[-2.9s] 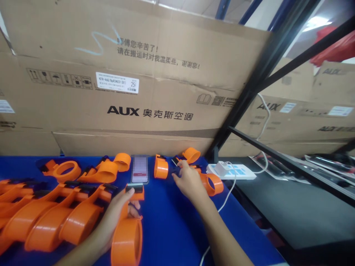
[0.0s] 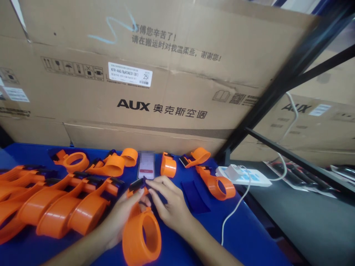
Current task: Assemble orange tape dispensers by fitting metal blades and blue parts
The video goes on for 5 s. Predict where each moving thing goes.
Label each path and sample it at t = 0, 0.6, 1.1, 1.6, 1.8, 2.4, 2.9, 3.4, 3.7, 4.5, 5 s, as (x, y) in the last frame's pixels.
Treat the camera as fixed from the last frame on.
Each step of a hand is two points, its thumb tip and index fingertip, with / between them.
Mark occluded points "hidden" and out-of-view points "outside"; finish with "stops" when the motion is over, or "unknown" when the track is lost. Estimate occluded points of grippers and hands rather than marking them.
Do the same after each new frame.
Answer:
orange tape dispenser: (141, 225) (141, 225) (143, 225) (141, 228) (139, 242) (144, 232) (147, 223) (163, 220) (164, 216) (166, 210) (163, 213)
small blue plastic part: (142, 183) (142, 183) (145, 184) (147, 189) (152, 203) (146, 196) (142, 189) (140, 196) hidden hidden hidden
dark blue plastic plate: (195, 197) (195, 197) (195, 197) (195, 197) (195, 197) (195, 197) hidden hidden hidden (172, 186) (164, 195)
left hand: (144, 188)/(146, 193) (144, 188)/(146, 194) (143, 189)/(143, 188) (150, 199)/(147, 184) (157, 219)/(149, 183) (152, 198)/(157, 186) (146, 193)/(148, 196) (147, 199)/(145, 193) (148, 201)/(145, 187) (153, 202)/(151, 184) (151, 198)/(147, 183)
right hand: (154, 191)/(145, 182) (155, 192)/(147, 184) (153, 191)/(151, 190) (154, 190)/(151, 183) (153, 190)/(146, 180) (147, 196)/(150, 188) (187, 170)/(189, 177) (185, 182)/(187, 170) (193, 178)/(188, 169) (165, 197)/(166, 168) (155, 204)/(149, 185)

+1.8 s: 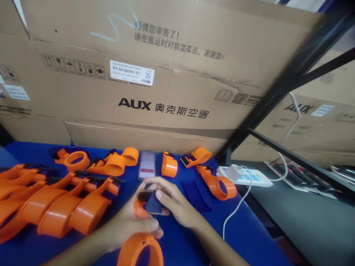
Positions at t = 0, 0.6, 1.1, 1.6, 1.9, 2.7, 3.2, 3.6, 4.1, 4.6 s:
orange tape dispenser: (141, 242) (146, 232) (149, 223) (165, 220) (166, 216) (167, 210) (165, 213) (164, 212) (141, 198) (134, 203)
small blue plastic part: (154, 203) (148, 196) (143, 189) (142, 195) hidden hidden hidden hidden hidden hidden
dark blue plastic plate: (197, 197) (197, 197) hidden hidden hidden (174, 186) (165, 195) (166, 193) (160, 202) (154, 206)
left hand: (159, 219)/(150, 183) (154, 198)/(159, 186) (147, 192)/(149, 196) (148, 199)/(146, 193) (149, 201)/(146, 187) (155, 202)/(152, 184) (152, 197)/(148, 182) (152, 199)/(147, 181) (146, 199)/(140, 185) (144, 197)/(135, 194)
right hand: (155, 190)/(147, 179) (149, 196)/(152, 188) (189, 170)/(190, 177) (186, 182)/(188, 170) (194, 178)/(189, 169) (167, 197)/(168, 168) (157, 204)/(151, 184) (159, 201)/(154, 178) (155, 217)/(154, 185) (149, 221)/(148, 189)

